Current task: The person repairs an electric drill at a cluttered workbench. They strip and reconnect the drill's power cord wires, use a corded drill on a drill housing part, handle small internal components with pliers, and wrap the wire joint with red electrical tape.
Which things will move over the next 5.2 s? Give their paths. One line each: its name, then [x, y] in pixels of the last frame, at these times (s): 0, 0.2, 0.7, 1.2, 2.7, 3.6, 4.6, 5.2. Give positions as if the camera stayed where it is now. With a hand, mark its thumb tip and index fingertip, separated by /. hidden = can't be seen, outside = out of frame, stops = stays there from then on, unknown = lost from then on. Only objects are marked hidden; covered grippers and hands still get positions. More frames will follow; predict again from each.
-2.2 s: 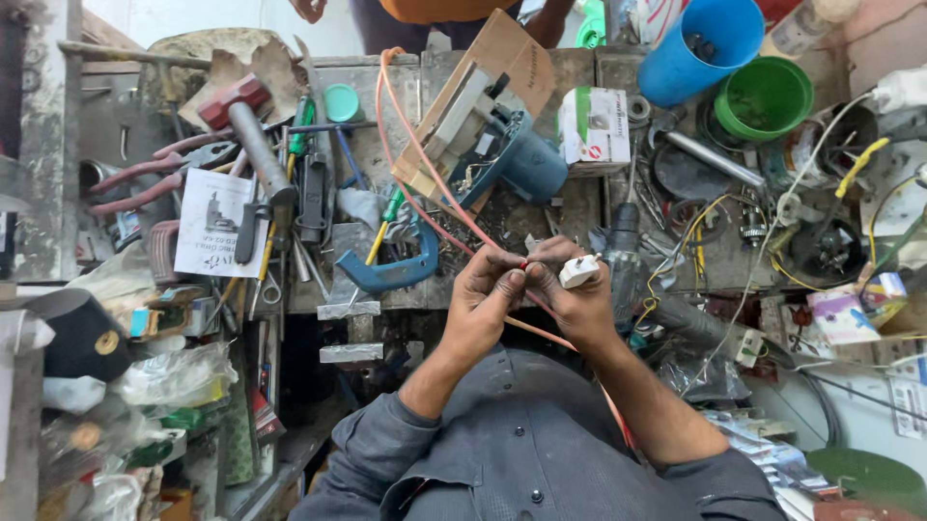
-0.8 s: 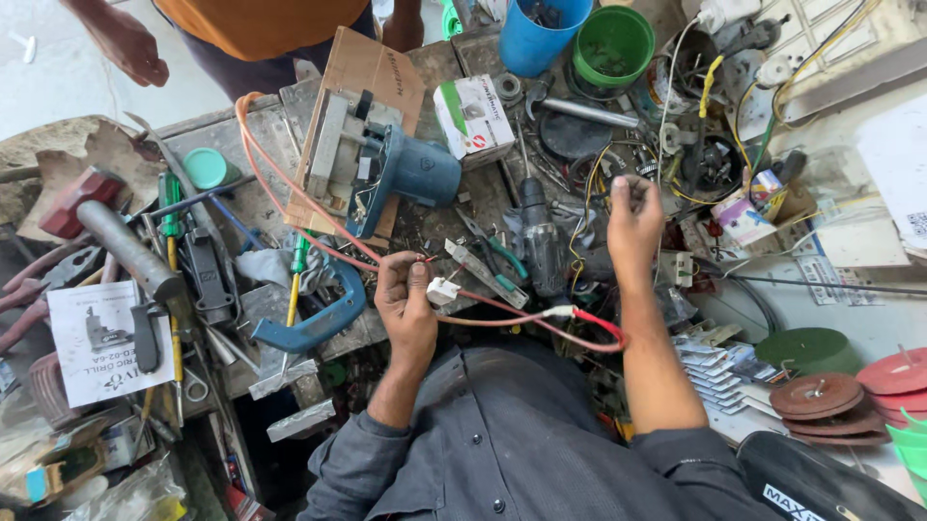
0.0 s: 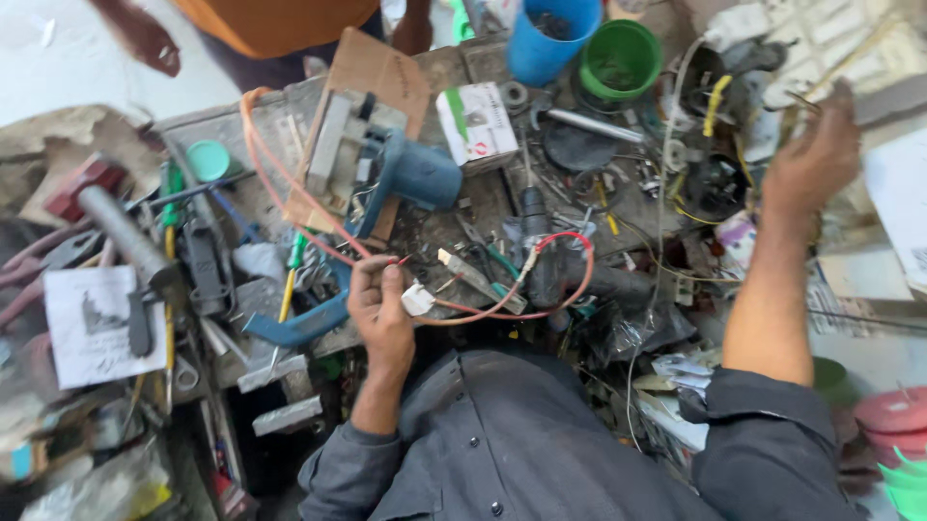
orange power cord with white plug: [355, 250] [353, 258] [336, 264] [320, 268] [319, 278] [320, 278] [310, 273] [318, 279]
yellow test lead wire: [710, 220] [670, 225] [565, 240] [449, 259] [418, 286] [420, 289] [424, 289] [417, 299]
left hand: [393, 266]/[392, 262] [396, 265]/[397, 262] [383, 272]/[385, 265] [369, 270]/[375, 264] [373, 282]/[377, 274] [376, 286]/[380, 277] [360, 278]/[366, 272] [371, 291]/[376, 284]

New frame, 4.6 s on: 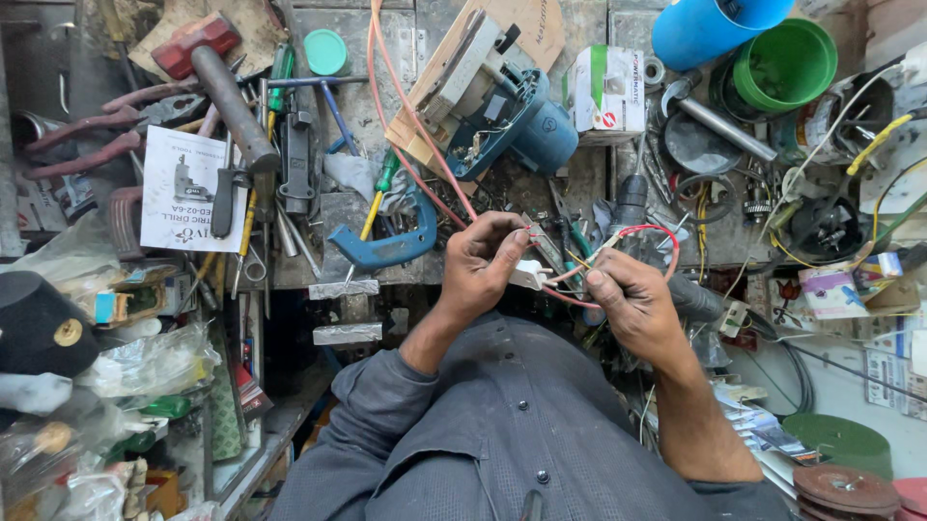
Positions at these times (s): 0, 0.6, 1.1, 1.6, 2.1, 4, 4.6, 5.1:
orange power cord with white plug: [469, 216] [473, 223] [471, 220] [471, 218] [472, 220] [515, 291] [458, 164] [324, 143]
yellow test lead wire: [575, 265] [563, 271] [562, 269] [565, 267] [566, 269] [809, 309] stops
left hand: [522, 236]/[525, 231] [527, 252]/[530, 246] [526, 252]/[530, 244] [524, 248]/[528, 240] [527, 252]/[530, 244] [420, 236]/[426, 238] [175, 123]/[160, 131] [14, 115]/outside
right hand: [591, 276]/[595, 296] [578, 281]/[581, 294] [576, 278]/[581, 295] [581, 276]/[587, 294] [579, 281]/[584, 296] outside unknown

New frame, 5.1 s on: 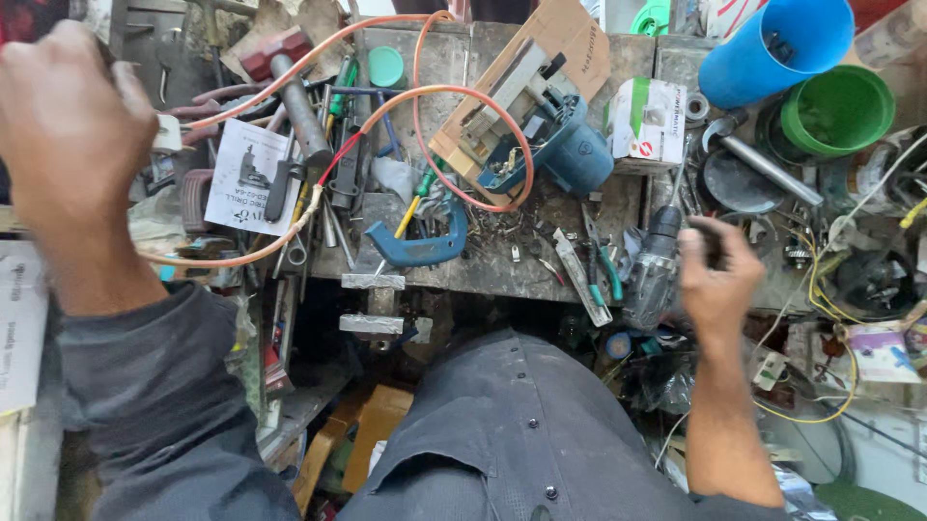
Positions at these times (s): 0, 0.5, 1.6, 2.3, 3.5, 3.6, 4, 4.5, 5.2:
orange power cord with white plug: [355, 137] [280, 112] [325, 219] [340, 228] [324, 226] [318, 228] [307, 224] stops
utility knife: [581, 276] [581, 276] [553, 261] [585, 295] [531, 303] [529, 305] [535, 298] [527, 290] [544, 303]
left hand: [111, 88]/[90, 79] [85, 112]/[72, 118] [494, 303]/[507, 258] [505, 285]/[504, 273] [475, 278]/[476, 269] [464, 274]/[466, 267] [458, 277]/[457, 267] [451, 275]/[450, 263] [429, 262]/[438, 268]
right hand: [688, 229]/[693, 218] [361, 221]/[372, 214] [540, 281]/[560, 262] [576, 298]/[573, 280] [501, 308]/[509, 278] [503, 310]/[510, 279] [502, 309]/[504, 276] [481, 297]/[487, 264] [498, 302]/[511, 267]

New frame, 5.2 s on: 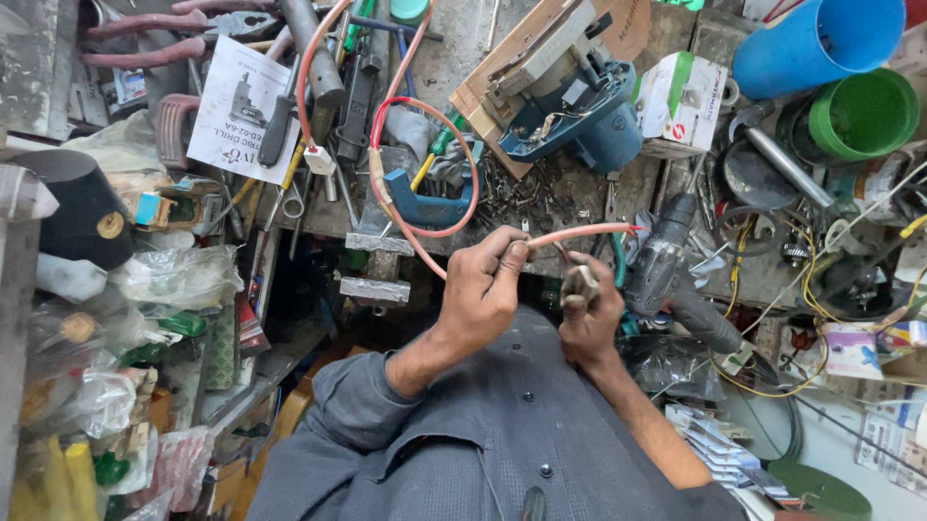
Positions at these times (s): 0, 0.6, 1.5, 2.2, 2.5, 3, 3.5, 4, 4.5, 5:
utility knife: [578, 282] [576, 254] [568, 270] [555, 256] [578, 267] [569, 241] [606, 265] [543, 256] [538, 253] [536, 250]
left hand: [522, 242]/[526, 248] [534, 274]/[548, 272] [532, 240]/[535, 218] [538, 235]/[537, 215] [513, 210]/[511, 201] [531, 249]/[538, 241] [511, 230]/[518, 231] [516, 231]/[518, 231] [510, 231]/[512, 229] [509, 230]/[511, 225]
right hand: [568, 285]/[579, 249] [571, 234]/[566, 218] [560, 278]/[575, 250] [539, 263]/[565, 235] [559, 263]/[583, 236] [579, 204]/[554, 207] [623, 252]/[606, 229] [534, 262]/[545, 235] [530, 261]/[541, 229] [527, 258]/[538, 223]

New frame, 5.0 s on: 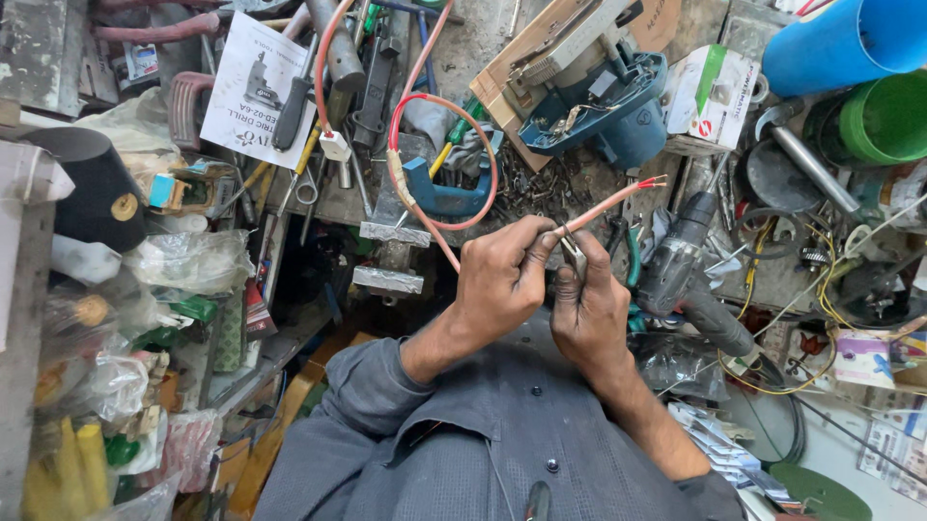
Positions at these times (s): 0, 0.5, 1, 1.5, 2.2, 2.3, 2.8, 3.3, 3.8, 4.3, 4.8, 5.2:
orange power cord with white plug: [401, 188] [401, 188] [400, 191] [402, 191] [402, 195] [402, 194] [396, 196] [395, 197] [414, 198] [417, 213] [378, 148] [393, 129]
utility knife: [572, 255] [563, 262] [631, 240] [578, 250] [568, 269] [564, 267] [557, 264] [558, 267] [756, 239] stops
left hand: [549, 234]/[551, 230] [517, 221]/[525, 225] [542, 253]/[545, 234] [550, 261]/[558, 247] [532, 240]/[535, 229] [534, 241]/[536, 232] [526, 243]/[531, 234] [528, 246]/[533, 238] [561, 271]/[563, 260] [561, 327]/[557, 319] [479, 313]/[481, 289] [449, 212]/[457, 185]
right hand: [562, 262]/[576, 227] [557, 267]/[569, 233] [594, 228]/[603, 211] [595, 216]/[560, 216] [558, 277]/[570, 252] [555, 271]/[567, 247] [548, 267]/[560, 241] [546, 270]/[560, 247] [743, 246]/[787, 230] [586, 314]/[582, 293] [702, 291]/[719, 344] [767, 193]/[808, 157]

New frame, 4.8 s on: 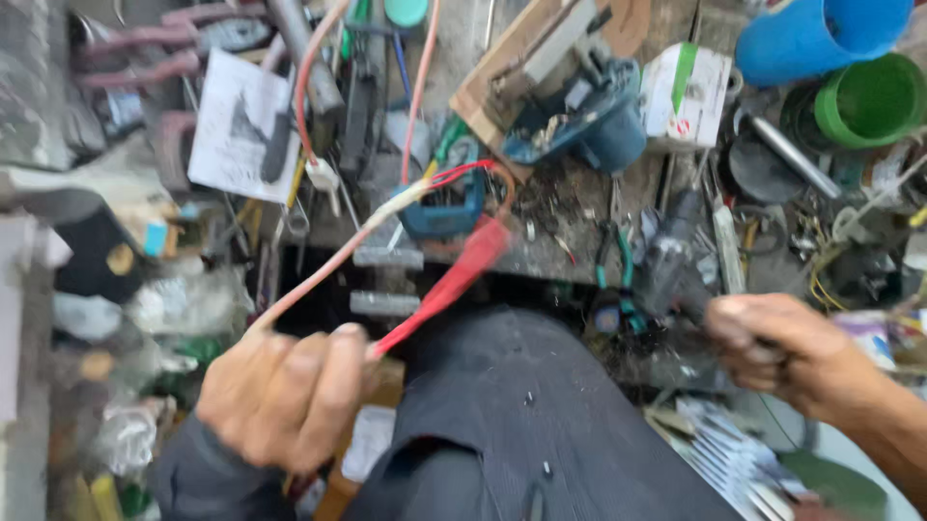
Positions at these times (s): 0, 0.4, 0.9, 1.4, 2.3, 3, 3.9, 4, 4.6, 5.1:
orange power cord with white plug: [388, 210] [392, 166] [388, 156] [400, 153] stops
blue circular saw with wooden base board: [562, 95] [562, 95] [562, 95] [583, 77] [623, 75] [606, 83] [640, 64] [636, 58] [658, 64] [658, 64]
grey cordless drill: [669, 260] [669, 260] [669, 260] [669, 260] [669, 260] [669, 260] [754, 306] [805, 304] outside outside
left hand: [492, 361]/[493, 343] [451, 243]/[457, 218] [442, 248]/[424, 237] [637, 72]/[557, 8] [708, 72]/outside [677, 71]/outside [697, 58]/outside [688, 113]/[680, 37] [614, 187]/[607, 152] [604, 178]/[585, 157]
right hand: [692, 299]/[712, 348] [747, 200]/[782, 164] [618, 123]/[667, 101] [643, 72]/[617, 93] [697, 111]/[672, 85] [718, 238]/[747, 198] [717, 330]/[772, 298] [760, 321]/[825, 304] outside outside

